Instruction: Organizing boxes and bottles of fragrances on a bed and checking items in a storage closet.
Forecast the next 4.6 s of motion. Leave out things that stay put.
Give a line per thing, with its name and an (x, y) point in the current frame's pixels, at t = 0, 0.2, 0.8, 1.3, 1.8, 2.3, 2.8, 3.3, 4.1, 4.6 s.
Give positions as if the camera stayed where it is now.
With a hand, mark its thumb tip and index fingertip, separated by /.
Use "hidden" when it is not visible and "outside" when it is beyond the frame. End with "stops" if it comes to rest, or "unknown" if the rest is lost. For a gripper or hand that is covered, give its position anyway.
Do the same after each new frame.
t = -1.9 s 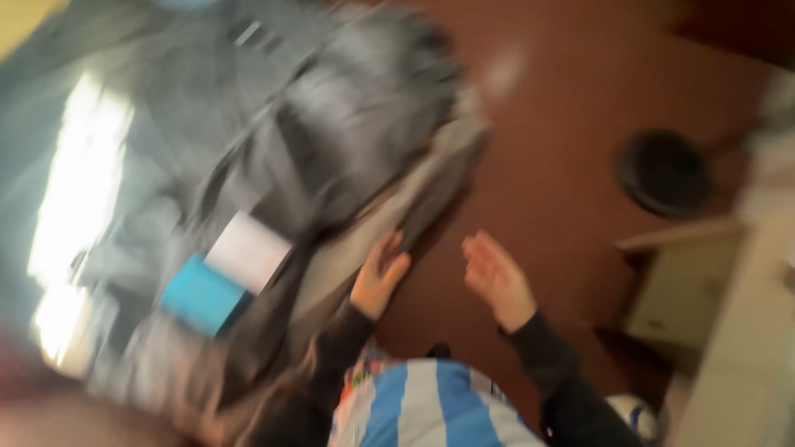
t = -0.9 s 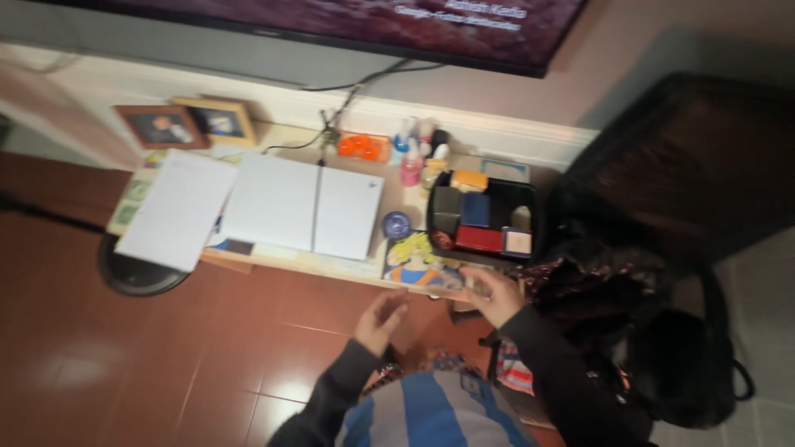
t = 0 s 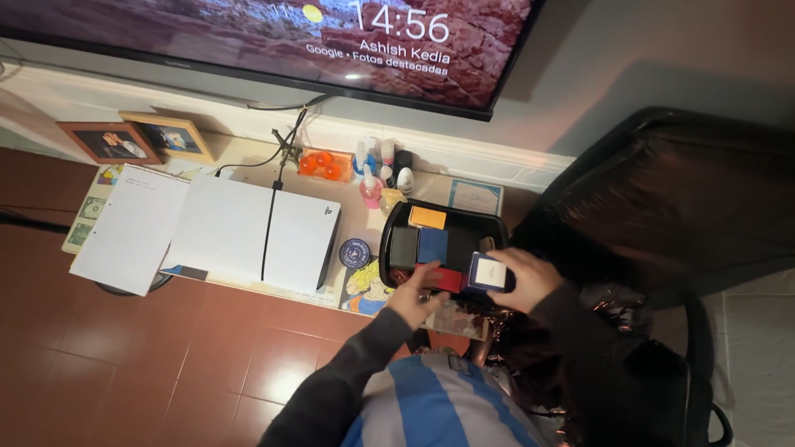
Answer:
navy fragrance box with white label: (491, 273) (494, 261) (409, 275) (384, 288) (346, 330) outside outside outside outside outside
red and black Kevin fragrance box: (443, 279) (451, 281) (451, 281) (458, 283) (459, 286) (492, 274) stops
left hand: (444, 295)/(437, 264) (464, 293)/(450, 241) (417, 305)/(403, 267) (391, 307)/(366, 270) (354, 344)/(318, 312) outside outside outside outside outside
right hand: (492, 292)/(490, 253) (500, 281)/(492, 238) (465, 300)/(460, 251) (466, 307)/(470, 274) (468, 321)/(470, 290) (408, 377)/(399, 364) outside outside outside outside

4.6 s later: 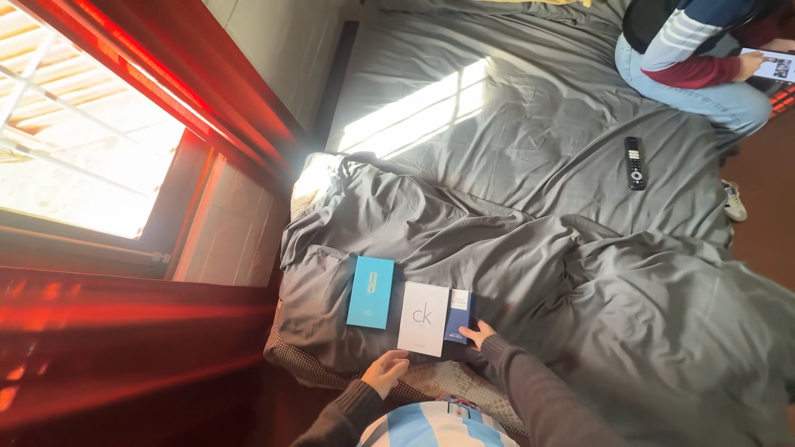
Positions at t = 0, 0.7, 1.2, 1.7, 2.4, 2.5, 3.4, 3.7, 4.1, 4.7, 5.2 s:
navy fragrance box with white label: (460, 317) (531, 276) stops
left hand: (405, 363)/(405, 353) (433, 346)/(440, 339) outside outside outside outside outside outside outside outside (446, 427)/(456, 400)
right hand: (461, 325)/(467, 317) (473, 357)/(474, 347) outside outside outside outside outside outside outside outside outside/(503, 435)

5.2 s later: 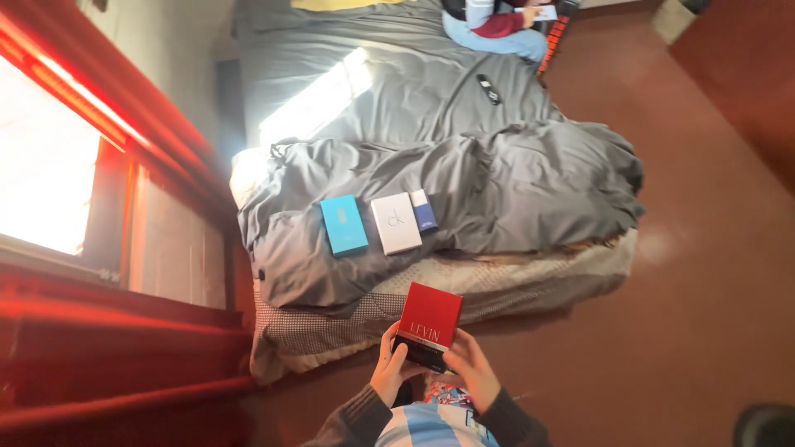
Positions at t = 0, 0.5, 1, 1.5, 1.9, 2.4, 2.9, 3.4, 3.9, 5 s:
navy fragrance box with white label: (422, 210) (422, 210) (422, 210) (422, 210) (429, 228) (426, 219) (430, 196) (432, 196) (434, 195) (428, 198)
red and black Kevin fragrance box: (426, 325) (458, 227) (452, 231) (456, 230) (462, 214) stops
left hand: (403, 344)/(405, 324) (409, 291)/(401, 277) (395, 261)/(397, 259) (391, 256)/(398, 255) (388, 264)/(395, 263) (390, 263)/(392, 262) (395, 260)/(396, 259) (396, 260)/(396, 257) (390, 261)/(391, 259) (387, 271)/(390, 270)
right hand: (456, 350)/(451, 329) (468, 264)/(473, 251) (457, 264)/(463, 253) (460, 267)/(462, 252) (423, 284)/(430, 271) (422, 275)/(432, 269) (430, 260)/(429, 265) (432, 255)/(433, 265) (429, 255)/(429, 263) (415, 257)/(420, 237)

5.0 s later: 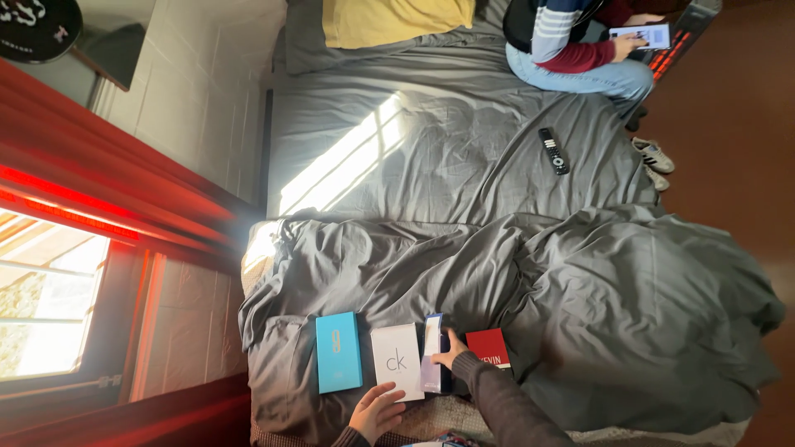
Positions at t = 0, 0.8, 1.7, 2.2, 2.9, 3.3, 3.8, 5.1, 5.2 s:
navy fragrance box with white label: (435, 354) (425, 350) (416, 367) (418, 370) (414, 370) (406, 358) (425, 358) (449, 342) (449, 342)
left hand: (387, 392)/(393, 384) (398, 364)/(392, 361) (383, 357)/(396, 349) (390, 359)/(401, 353) (390, 362)/(397, 353) (387, 356)/(393, 349) (398, 372)/(386, 359) (403, 377)/(404, 361) (408, 381)/(410, 365)
right hand: (432, 359)/(444, 324) (422, 364)/(439, 318) (447, 333)/(432, 309) (439, 335)/(429, 326) (423, 355)/(423, 327) (421, 355)/(427, 325) (433, 362)/(441, 329) (443, 392)/(436, 375) (450, 411)/(440, 391)

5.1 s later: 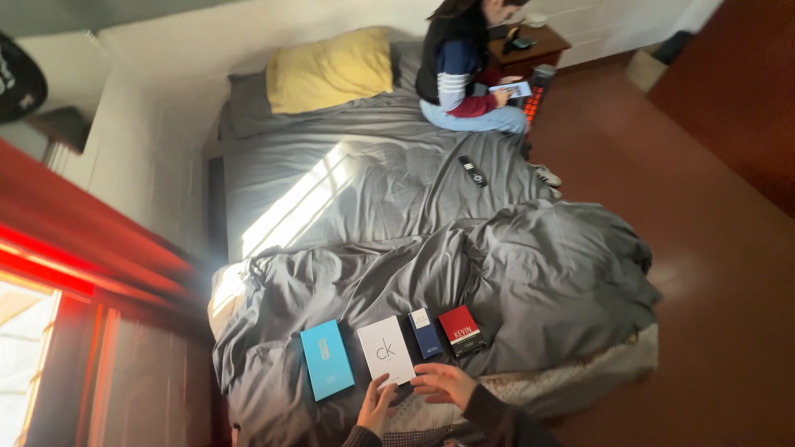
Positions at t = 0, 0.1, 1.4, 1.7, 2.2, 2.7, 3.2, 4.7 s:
left hand: (390, 388)/(388, 377) (395, 391)/(394, 379) outside outside outside outside outside outside
right hand: (429, 378)/(419, 370) (438, 387)/(425, 378) outside outside unknown

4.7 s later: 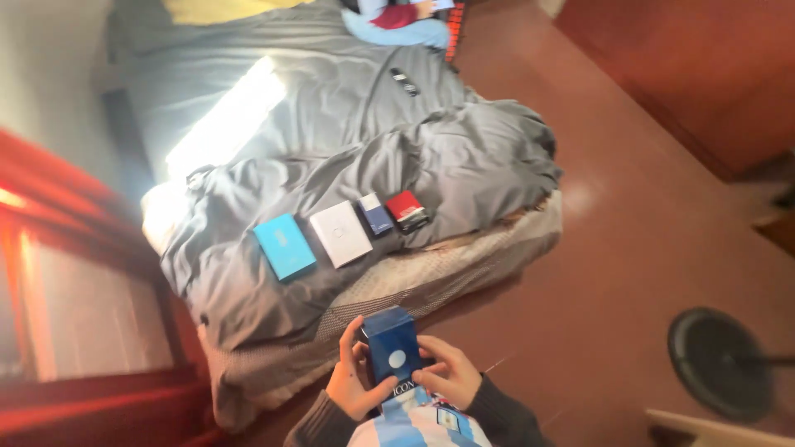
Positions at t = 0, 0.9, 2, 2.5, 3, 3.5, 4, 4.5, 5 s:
blue Icon fragrance box: (394, 355) (357, 231) (415, 217) (415, 176) (415, 176) (415, 176) hidden hidden hidden
left hand: (396, 383)/(364, 318) (308, 274)/(287, 257) (319, 277)/(319, 276) (340, 270)/(345, 264) (390, 300)/(398, 287) (508, 347)/(521, 346) outside outside outside
right hand: (423, 370)/(416, 334) (379, 257)/(376, 251) (435, 234)/(440, 228) (390, 260)/(384, 255) (425, 305)/(417, 291) (546, 396)/(542, 378) outside outside outside

